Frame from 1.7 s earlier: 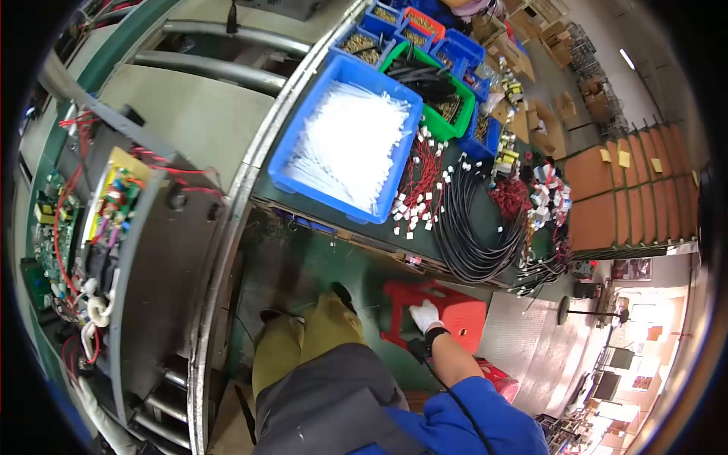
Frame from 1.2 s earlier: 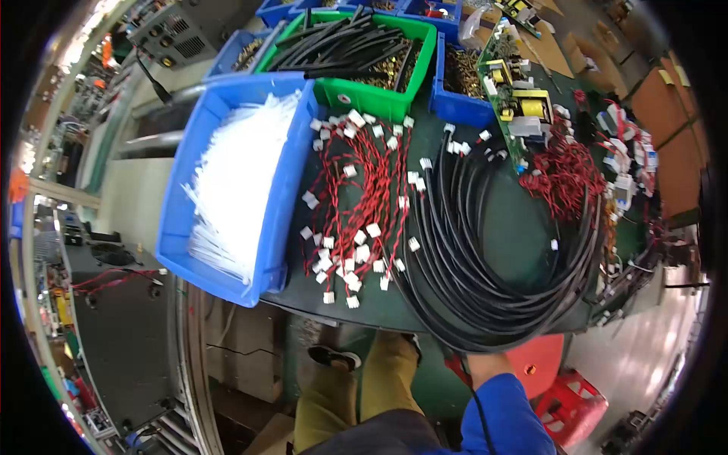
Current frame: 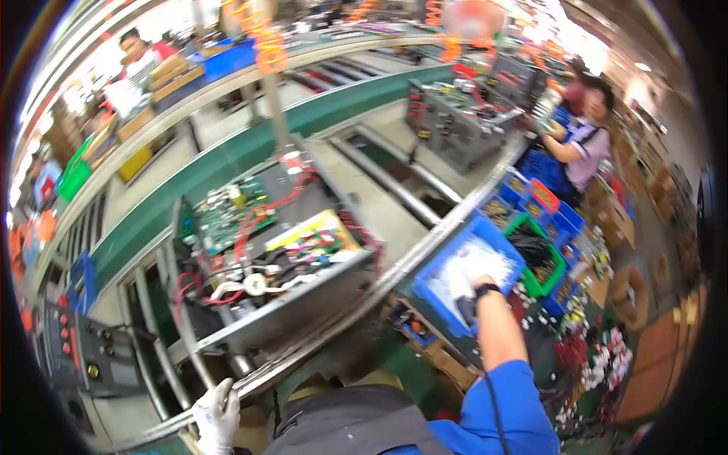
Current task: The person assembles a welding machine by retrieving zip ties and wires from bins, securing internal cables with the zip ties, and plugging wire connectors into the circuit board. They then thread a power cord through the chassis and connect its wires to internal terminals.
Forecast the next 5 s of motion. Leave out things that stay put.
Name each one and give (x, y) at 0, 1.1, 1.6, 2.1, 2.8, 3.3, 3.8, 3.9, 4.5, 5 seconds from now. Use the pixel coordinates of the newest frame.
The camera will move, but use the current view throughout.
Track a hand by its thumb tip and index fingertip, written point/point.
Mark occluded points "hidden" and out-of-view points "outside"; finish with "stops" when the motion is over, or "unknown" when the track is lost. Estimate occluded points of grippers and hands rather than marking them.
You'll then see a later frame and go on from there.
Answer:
white zip tie: hidden (444, 181) (209, 243) (254, 170) (414, 216) (456, 428) (472, 410) (473, 409) (466, 404) (445, 405)
left hand: (232, 393)/(229, 385) (151, 278)/(153, 259) (200, 249)/(220, 262) (231, 244)/(225, 243) (233, 255)/(236, 251) (216, 318)/(217, 309) (348, 408)/(336, 404) (346, 411)/(334, 412) (346, 411)/(343, 403) (360, 413)/(356, 407)
right hand: (469, 259)/(475, 256) (476, 158)/(478, 163) (211, 224)/(210, 221) (261, 122)/(265, 134) (410, 162)/(413, 187) (459, 407)/(466, 407) (468, 396)/(473, 393) (472, 394)/(478, 390) (469, 388)/(476, 388) (451, 394)/(453, 393)

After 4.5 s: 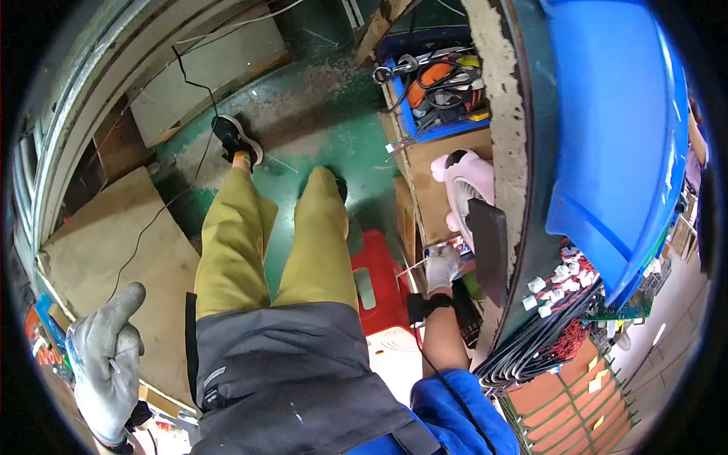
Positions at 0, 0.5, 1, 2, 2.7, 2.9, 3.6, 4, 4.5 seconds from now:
white zip tie: (412, 267) (385, 275) hidden hidden hidden hidden hidden hidden hidden
left hand: (122, 332)/(126, 292) (153, 351)/(155, 311) unknown
right hand: (428, 248)/(436, 252) (404, 264)/(407, 260) unknown

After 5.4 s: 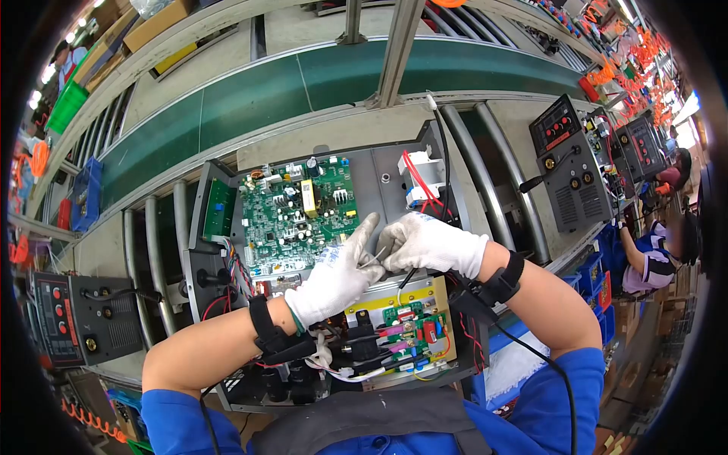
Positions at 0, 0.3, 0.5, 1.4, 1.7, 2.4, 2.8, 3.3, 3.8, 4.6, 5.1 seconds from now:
white zip tie: (373, 259) (376, 253) (378, 245) (257, 269) (276, 273) (304, 278) (315, 279) hidden hidden hidden hidden
long red wire pair: (425, 207) (421, 213) (421, 217) (399, 265) (313, 315) (322, 288) (318, 291) (369, 270) stops
black cable with white connector: (446, 165) (436, 224) stops
left hand: (378, 272)/(366, 216) (376, 259)/(373, 220) (382, 267)/(374, 267) (250, 215)/(300, 189) (232, 316)/(229, 270) (297, 309)/(289, 302) (310, 305)/(306, 300) (302, 302)/(297, 296) (296, 305)/(295, 300) (292, 315)/(293, 307) (282, 317)/(295, 303)
right hand: (387, 265)/(381, 263) (391, 256)/(391, 250) (393, 255)/(392, 252) (319, 338)/(309, 322) (341, 305)/(341, 292) (327, 276)/(333, 277) (327, 288)/(333, 282) (327, 335)/(326, 332) (321, 329)/(319, 325) (326, 327)/(323, 323) (326, 319)/(330, 315)

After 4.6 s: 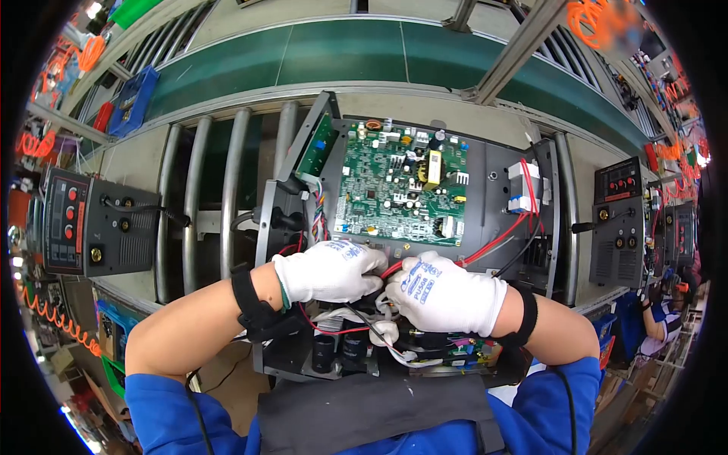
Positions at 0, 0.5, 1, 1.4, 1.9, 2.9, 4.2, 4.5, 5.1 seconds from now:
white zip tie: hidden hidden (410, 272) (409, 258) (426, 230) (409, 239) (405, 248) (413, 271) (414, 268)
long red wire pair: (464, 260) (465, 258) (500, 246) (502, 246) (442, 264) (431, 256) (508, 247) stops
left hand: (372, 285)/(371, 276) (360, 286)/(375, 274) (382, 289)/(389, 276) (391, 280)/(384, 272) (402, 270)/(390, 257) (385, 288)/(394, 278) (399, 246)/(399, 235) (401, 267)/(394, 210) (399, 270)/(403, 206)
right hand: (407, 307)/(404, 302) (406, 299)/(408, 295) (433, 281)/(432, 278) (427, 272)/(423, 268) (449, 231)/(443, 230) (421, 232)/(413, 229) (424, 253)/(416, 252) (422, 250)/(411, 245) (422, 245)/(413, 245)

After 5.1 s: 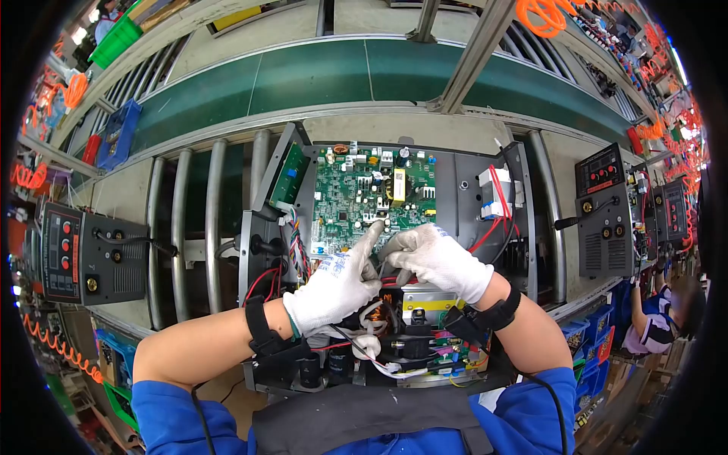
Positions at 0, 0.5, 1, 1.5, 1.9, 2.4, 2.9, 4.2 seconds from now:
white zip tie: (388, 283) (388, 284) (386, 283) (373, 285) (390, 266) (384, 265) (391, 273) (366, 242)
left hand: (374, 286)/(373, 225) (374, 286)/(371, 224) (379, 284)/(376, 223) (379, 290)/(369, 269) (376, 283)/(380, 273) (373, 266)/(376, 261) (376, 291)/(378, 282) (239, 189)/(225, 204)
right hand: (392, 261)/(385, 262) (391, 261)/(386, 262) (389, 277)/(383, 275) (394, 308)/(385, 304) (408, 276)/(406, 269) (413, 291)/(401, 276) (403, 301)/(395, 281) (360, 341)/(328, 315)

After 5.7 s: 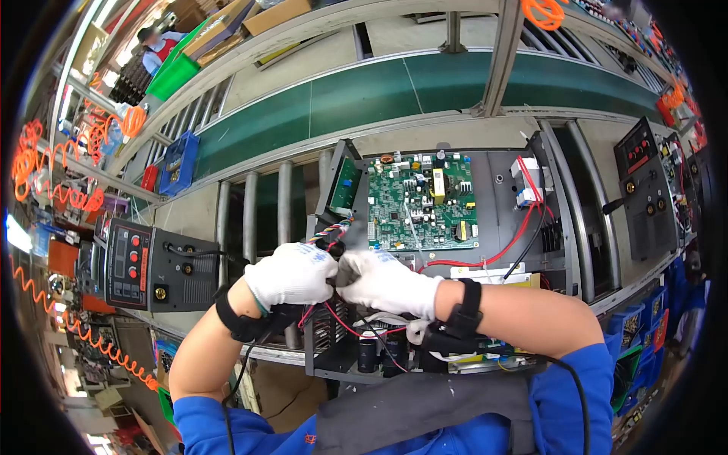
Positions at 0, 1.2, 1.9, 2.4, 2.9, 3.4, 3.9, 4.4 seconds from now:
thin red-black connector wire: (337, 273) (359, 278) (365, 281) (350, 268) (356, 237) (342, 241) (356, 244) (354, 249)
left hand: (330, 291)/(326, 281) (371, 282)/(352, 282) (376, 278)/(354, 275) (327, 267)/(329, 265) (346, 294)/(357, 282) (304, 244)/(294, 215) (364, 202)/(362, 199) (364, 199)/(359, 201)
right hand: (343, 289)/(343, 281) (452, 228)/(443, 226) (461, 203)/(451, 199) (387, 248)/(376, 244) (366, 226)/(339, 215) (353, 206)/(369, 212) (397, 178)/(408, 193) (461, 157)/(450, 164)

